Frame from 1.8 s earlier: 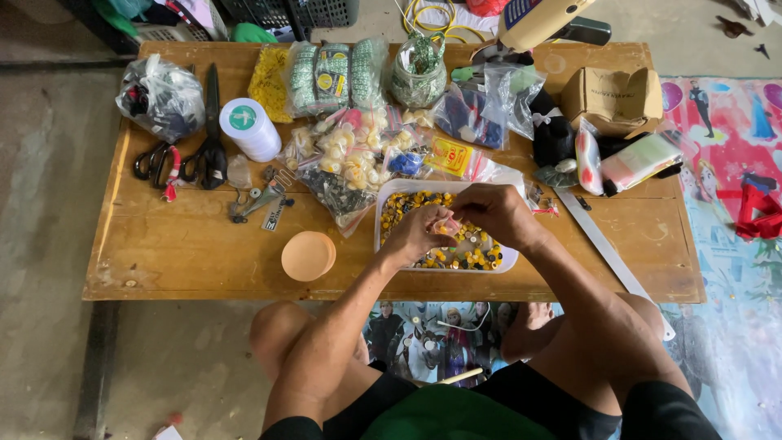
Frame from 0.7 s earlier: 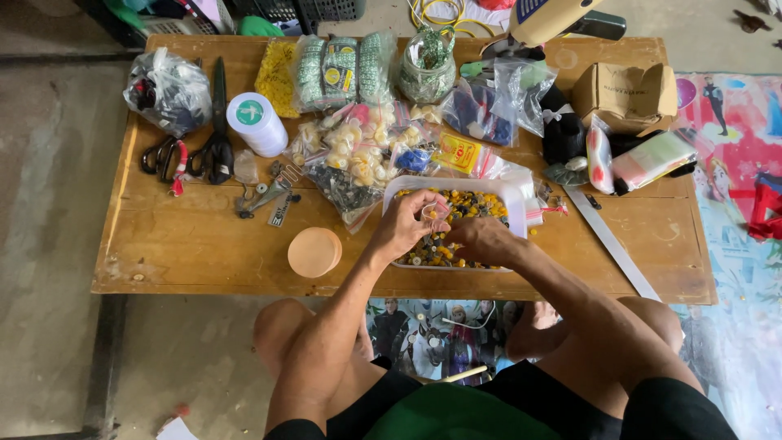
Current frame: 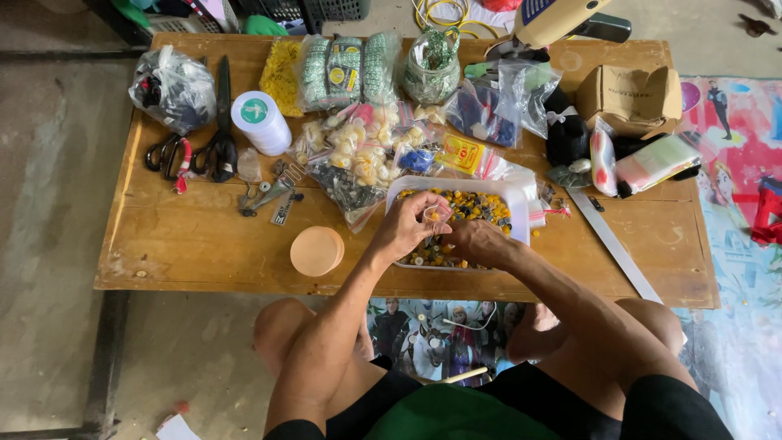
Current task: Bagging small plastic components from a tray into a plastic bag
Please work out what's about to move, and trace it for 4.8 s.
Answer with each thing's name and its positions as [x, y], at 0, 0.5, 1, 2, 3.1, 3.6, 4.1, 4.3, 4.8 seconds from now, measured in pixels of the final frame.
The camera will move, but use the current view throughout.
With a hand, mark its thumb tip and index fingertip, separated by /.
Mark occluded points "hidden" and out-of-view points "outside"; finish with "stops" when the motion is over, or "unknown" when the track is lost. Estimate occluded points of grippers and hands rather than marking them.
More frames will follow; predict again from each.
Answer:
small clear zip bag with yellow and dark plastic pieces: [436, 216] [436, 218] [437, 219] [433, 202] [426, 210] [452, 221] [424, 204] [421, 205] [414, 204]
left hand: [457, 233]/[453, 205] [457, 233]/[453, 207] [457, 233]/[452, 207] [438, 208]/[443, 192] [432, 195]/[448, 207] [465, 223]/[465, 226] [443, 208]/[432, 200] [443, 211]/[431, 203] [441, 208]/[428, 207]
right hand: [445, 250]/[443, 245] [446, 259]/[447, 253] [455, 241]/[449, 238] [458, 224]/[456, 213] [462, 215]/[459, 207] [450, 232]/[446, 218] [460, 216]/[458, 213] [434, 252]/[430, 251] [429, 237]/[430, 246]

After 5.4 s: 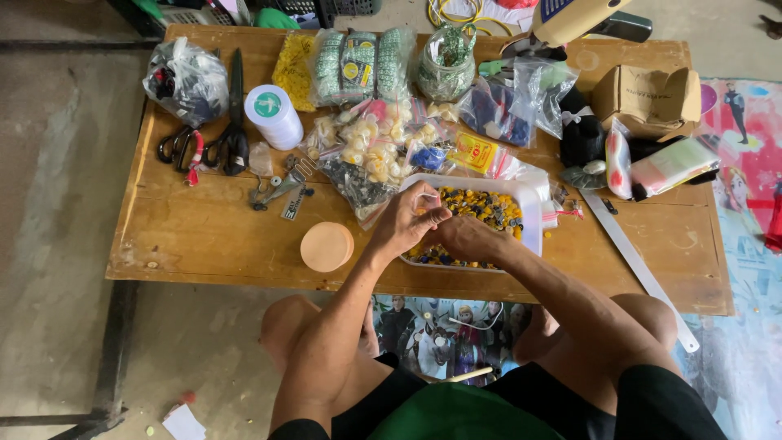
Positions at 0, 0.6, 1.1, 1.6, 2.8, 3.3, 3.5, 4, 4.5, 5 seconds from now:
small clear zip bag with yellow and dark plastic pieces: [428, 204] [425, 205] [421, 205] [418, 204] [473, 231] [472, 225] [472, 226] [472, 226] [467, 209] [433, 206]
left hand: [455, 211]/[443, 206] [449, 213]/[435, 207] [444, 212]/[433, 207] [440, 212]/[428, 207] [500, 252]/[483, 235] [485, 250]/[474, 236] [490, 249]/[473, 240] [482, 258]/[481, 240] [476, 231]/[473, 211] [460, 214]/[448, 209]
right hand: [436, 244]/[429, 255] [422, 240]/[432, 247] [406, 241]/[412, 243] [423, 250]/[418, 247] [468, 231]/[461, 231] [473, 213]/[464, 208] [465, 218]/[460, 217] [466, 217]/[463, 216] [483, 195]/[480, 190] [440, 260]/[421, 252]

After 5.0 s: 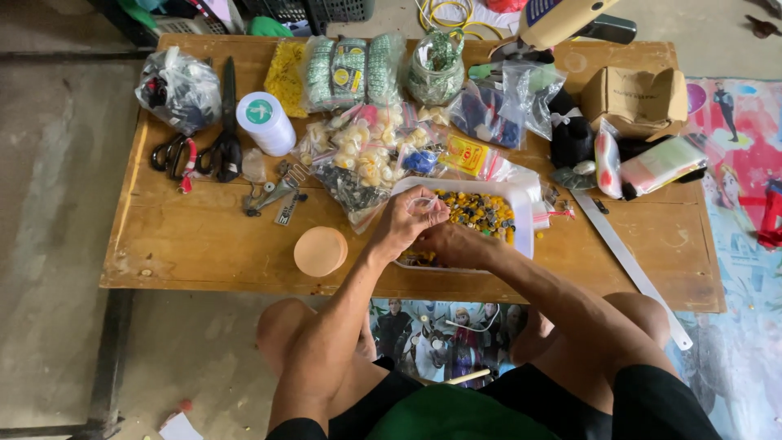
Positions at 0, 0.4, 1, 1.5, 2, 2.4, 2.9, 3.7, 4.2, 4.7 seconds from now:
small clear zip bag with yellow and dark plastic pieces: [424, 208] [424, 209] [449, 218] [462, 226] [453, 210] [458, 205] [453, 214] [428, 191] [371, 146] [371, 146]
left hand: [450, 215]/[438, 211] [453, 219]/[441, 215] [469, 234]/[456, 228] [487, 247]/[478, 231] [469, 218]/[466, 206] [461, 200]/[464, 203] [454, 205]/[455, 212] [425, 194]/[426, 194] [387, 178]/[390, 177] [421, 187]/[425, 189]
right hand: [433, 262]/[415, 255] [417, 257]/[413, 257] [465, 220]/[461, 208] [459, 214]/[451, 209] [465, 213]/[464, 207] [464, 210]/[463, 209] [455, 217]/[454, 214] [439, 196]/[438, 195] [396, 121]/[394, 108] [531, 179]/[532, 182]

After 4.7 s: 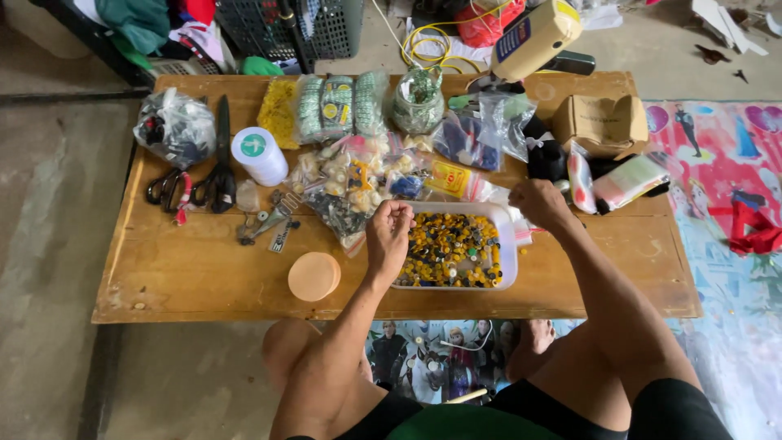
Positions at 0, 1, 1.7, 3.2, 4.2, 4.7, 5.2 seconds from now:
small clear zip bag, nearly empty: hidden [531, 196] [445, 219] [445, 244] [445, 236] [448, 239] [436, 234]
left hand: [407, 210]/[411, 212] [418, 217]/[421, 218] [431, 218]/[437, 220] [446, 252]/[451, 248] [450, 259]/[454, 217] [452, 264]/[446, 227] [444, 242]/[449, 221]
right hand: [512, 199]/[513, 201] [541, 197]/[541, 193] [458, 223]/[462, 229] [442, 249]/[443, 246] [456, 242]/[457, 244] [457, 242]/[451, 238] [436, 237]/[434, 224]

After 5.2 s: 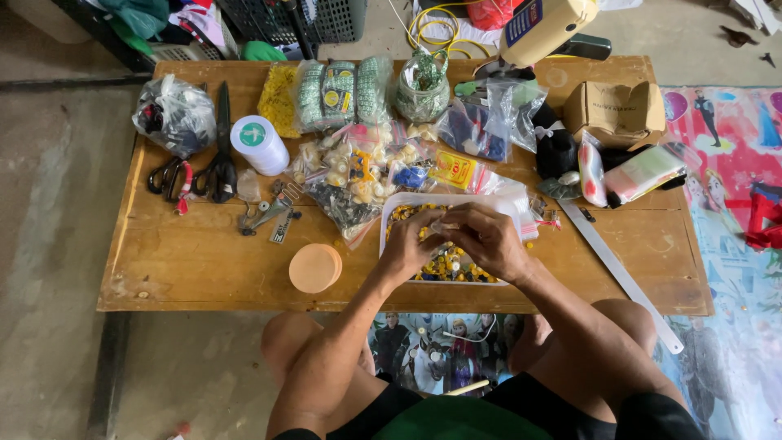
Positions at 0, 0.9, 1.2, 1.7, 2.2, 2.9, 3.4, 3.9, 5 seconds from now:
small clear zip bag, nearly empty: [437, 229] [426, 230] [416, 221] [393, 221] [397, 222] [403, 226] [407, 227] [408, 229] [429, 229]
left hand: [446, 237]/[452, 216] [440, 239]/[439, 225] [425, 226]/[422, 214] [410, 228]/[403, 209] [414, 230]/[408, 206] [420, 234]/[414, 211] [424, 239]/[417, 215] [422, 242]/[417, 219] [448, 243]/[441, 227]
right hand: [437, 232]/[435, 219] [430, 227]/[426, 225] [441, 216]/[432, 213] [437, 241]/[424, 249] [427, 241]/[423, 230] [426, 250]/[428, 241] [427, 250]/[436, 243] [422, 246]/[431, 240] [438, 221]/[427, 216]

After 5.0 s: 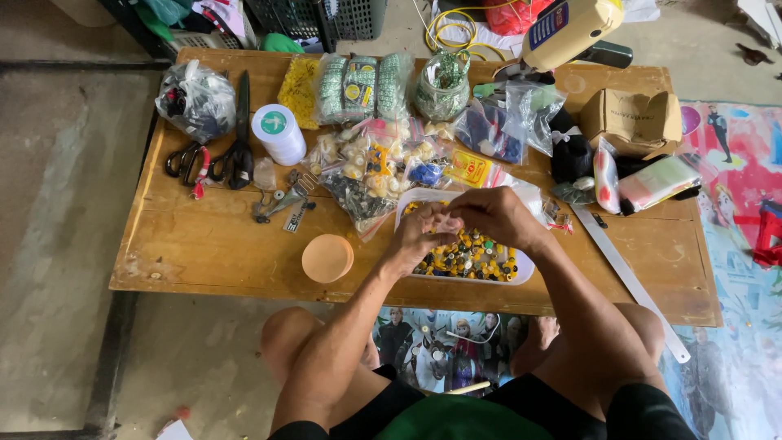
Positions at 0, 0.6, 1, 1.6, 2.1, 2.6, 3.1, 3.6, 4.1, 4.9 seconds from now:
small clear zip bag, nearly empty: [446, 224] [420, 212] [422, 214] [438, 221] [438, 223] [419, 209] [420, 210] [420, 209] [418, 210] [430, 223]
left hand: [464, 238]/[458, 222] [435, 223]/[428, 201] [440, 225]/[433, 202] [457, 239]/[452, 216] [457, 242]/[453, 220] [435, 221]/[428, 198] [438, 224]/[429, 200] [438, 221]/[430, 198] [434, 225]/[428, 201] [448, 238]/[442, 213]
right hand: [456, 215]/[445, 210] [439, 253]/[425, 245] [433, 253]/[429, 251] [457, 223]/[453, 210] [447, 221]/[440, 215] [433, 243]/[429, 238] [434, 242]/[436, 235] [437, 237]/[435, 235] [446, 245]/[431, 235] [434, 240]/[444, 238]

